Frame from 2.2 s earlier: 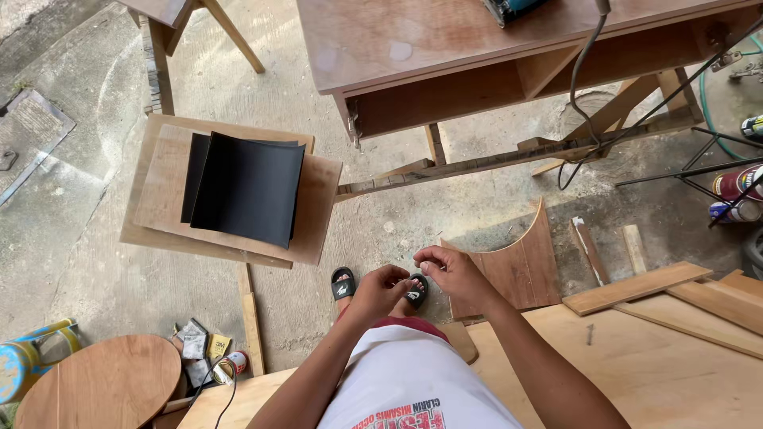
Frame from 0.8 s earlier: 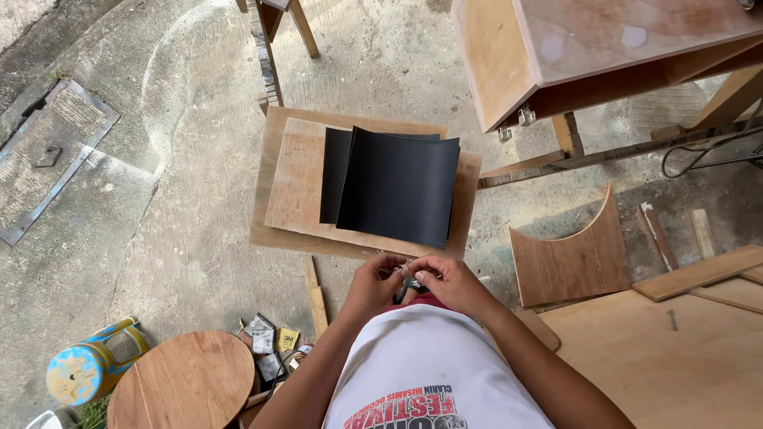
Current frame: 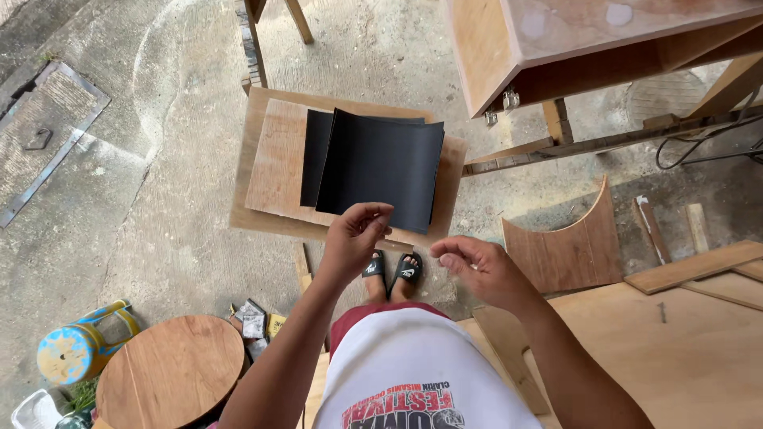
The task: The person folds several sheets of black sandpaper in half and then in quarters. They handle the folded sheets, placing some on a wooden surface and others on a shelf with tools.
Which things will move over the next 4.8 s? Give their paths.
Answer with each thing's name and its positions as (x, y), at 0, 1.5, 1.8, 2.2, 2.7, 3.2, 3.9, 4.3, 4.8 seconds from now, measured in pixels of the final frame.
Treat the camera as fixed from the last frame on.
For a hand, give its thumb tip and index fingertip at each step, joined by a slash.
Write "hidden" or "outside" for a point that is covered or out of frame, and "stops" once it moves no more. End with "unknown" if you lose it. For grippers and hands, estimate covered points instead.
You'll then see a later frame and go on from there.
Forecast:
stack of black sandpaper sheets: (380, 169) (380, 169) (380, 169) (380, 169) (380, 169) (380, 169) (380, 169) (415, 182) (417, 179)
left hand: (386, 217)/(391, 208) (520, 280)/(517, 281) (530, 362)/(520, 379) outside outside outside (378, 254)/(389, 249) (370, 174)/(363, 153) (366, 167)/(356, 157)
right hand: (445, 256)/(433, 250) (505, 282)/(521, 275) (528, 377)/(499, 382) outside outside outside (419, 245)/(417, 242) (456, 186)/(474, 173) (462, 184)/(475, 179)

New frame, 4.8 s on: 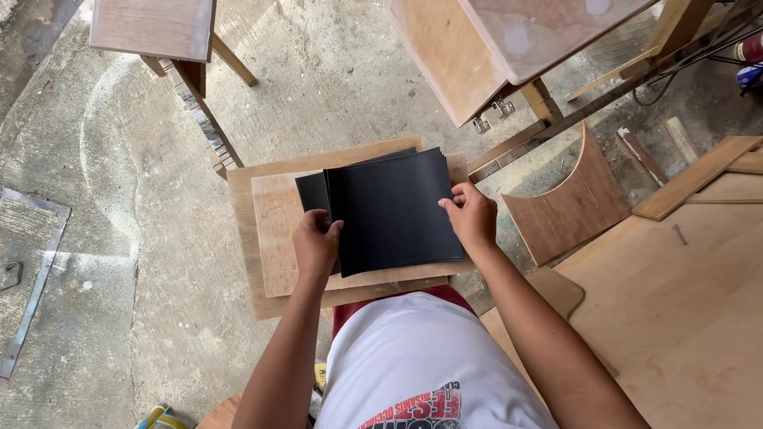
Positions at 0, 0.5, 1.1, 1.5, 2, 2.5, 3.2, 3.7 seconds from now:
stack of black sandpaper sheets: (395, 212) (396, 212) (443, 218) (463, 235) (502, 280) outside outside outside
single black sandpaper sheet: (315, 195) (317, 201) (353, 211) (360, 215) (367, 204) (367, 204) hidden hidden
left hand: (338, 222)/(325, 214) (338, 222)/(334, 219) (321, 228)/(318, 222) (315, 224)/(318, 219) (398, 238)/(402, 231) (565, 400)/(578, 394) outside outside
right hand: (443, 204)/(454, 195) (438, 205)/(454, 187) (492, 212)/(497, 197) (510, 236)/(519, 219) (565, 290)/(576, 268) outside outside outside

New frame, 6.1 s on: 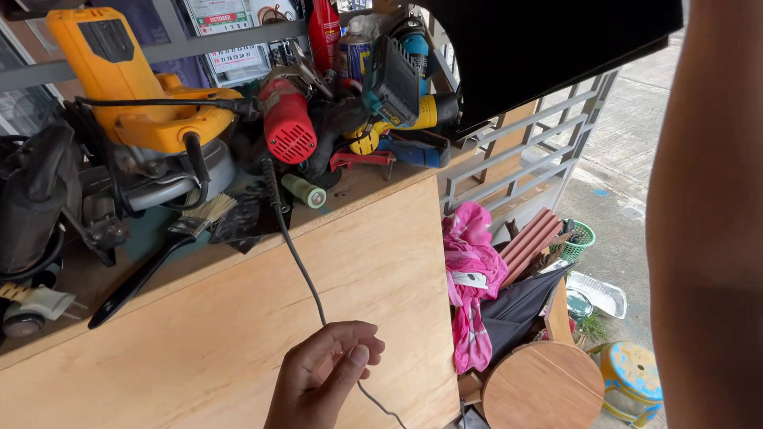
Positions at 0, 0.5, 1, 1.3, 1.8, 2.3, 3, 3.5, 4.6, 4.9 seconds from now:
left hand: (363, 353)/(378, 338) (369, 329)/(380, 318) (373, 343)/(383, 332) (342, 382)/(346, 366) outside outside outside unknown

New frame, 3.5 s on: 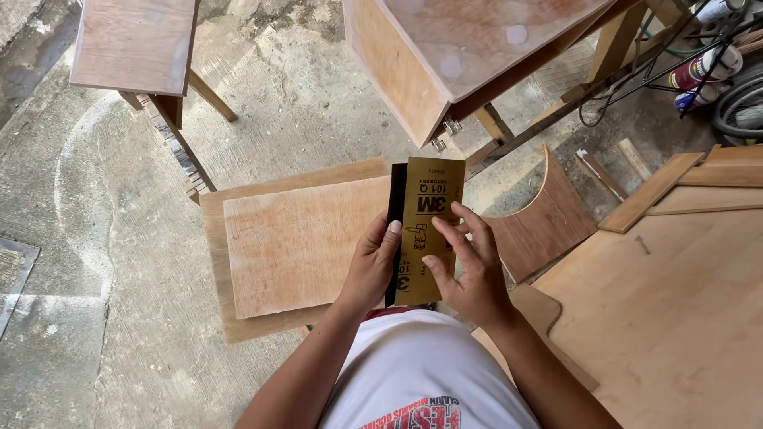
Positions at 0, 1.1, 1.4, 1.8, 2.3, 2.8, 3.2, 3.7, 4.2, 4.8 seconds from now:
single black sandpaper sheet: (423, 232) (424, 254) (411, 247) (445, 230) (478, 263) (501, 270) (500, 274) (492, 279) (493, 276) (498, 280)
left hand: (398, 220)/(411, 203) (370, 239)/(409, 206) (414, 259)/(411, 213) (411, 233)/(375, 169) (404, 230)/(404, 211) (411, 239)/(404, 218) (420, 244)/(409, 219) (422, 245)/(406, 226) (400, 238)/(385, 222) (403, 241)/(386, 225)
right hand: (428, 257)/(434, 220) (450, 219)/(444, 209) (441, 218)/(452, 199) (453, 225)/(452, 218) (531, 265)/(525, 235) (558, 266)/(563, 251) (557, 266)/(565, 251) (558, 263)/(566, 251) (554, 270)/(580, 234) (555, 265)/(560, 257)

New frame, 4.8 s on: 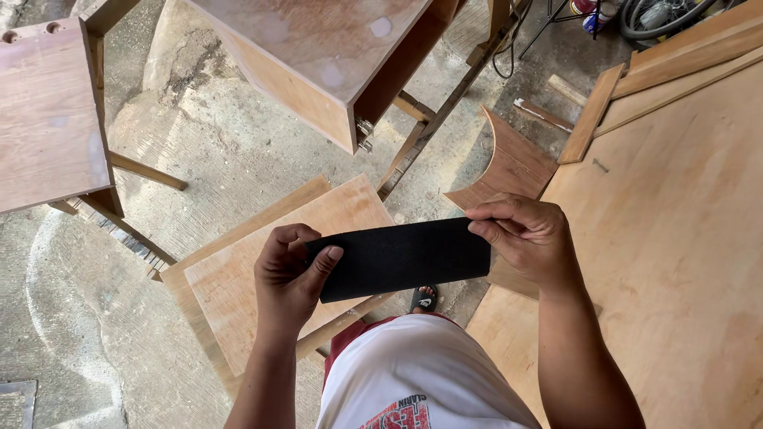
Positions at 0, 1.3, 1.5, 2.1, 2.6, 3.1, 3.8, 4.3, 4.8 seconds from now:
single black sandpaper sheet: (399, 259) (402, 263) (402, 261) (401, 260) (401, 256) (398, 259) (366, 225) (378, 233) (380, 252)
left hand: (336, 250)/(316, 241) (373, 251)/(388, 239) (374, 252)/(388, 241) (374, 251)/(388, 240) (375, 248)/(388, 238) (371, 248)/(382, 232) (323, 237)/(326, 235) (333, 249)/(336, 247) (345, 262)/(346, 261)
right hand: (470, 223)/(471, 214) (441, 222)/(437, 219) (441, 221)/(434, 213) (440, 222)/(435, 219) (441, 217)/(435, 215) (436, 218)/(430, 214) (428, 231)/(403, 172) (416, 197)/(422, 179) (394, 197)/(395, 188)

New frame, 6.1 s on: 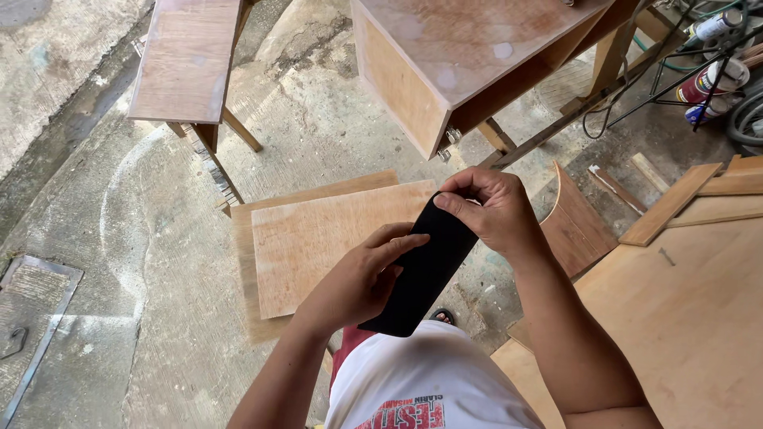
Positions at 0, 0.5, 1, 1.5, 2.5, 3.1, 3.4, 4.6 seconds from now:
single black sandpaper sheet: (427, 265) (370, 251) (370, 251) (360, 244) (384, 252) (379, 245) (389, 233) (392, 194)
left hand: (399, 267)/(426, 236) (336, 266)/(345, 223) (328, 267)/(335, 226) (318, 254)/(322, 215) (347, 255)/(357, 219) (344, 246)/(357, 213) (351, 234)/(368, 200) (354, 198)/(364, 159)
right hand: (439, 198)/(443, 190) (433, 204)/(403, 179) (385, 225)/(386, 210) (393, 215)/(399, 209) (427, 186)/(435, 189) (429, 175)/(429, 186) (446, 174)/(440, 184) (437, 194)/(428, 205)

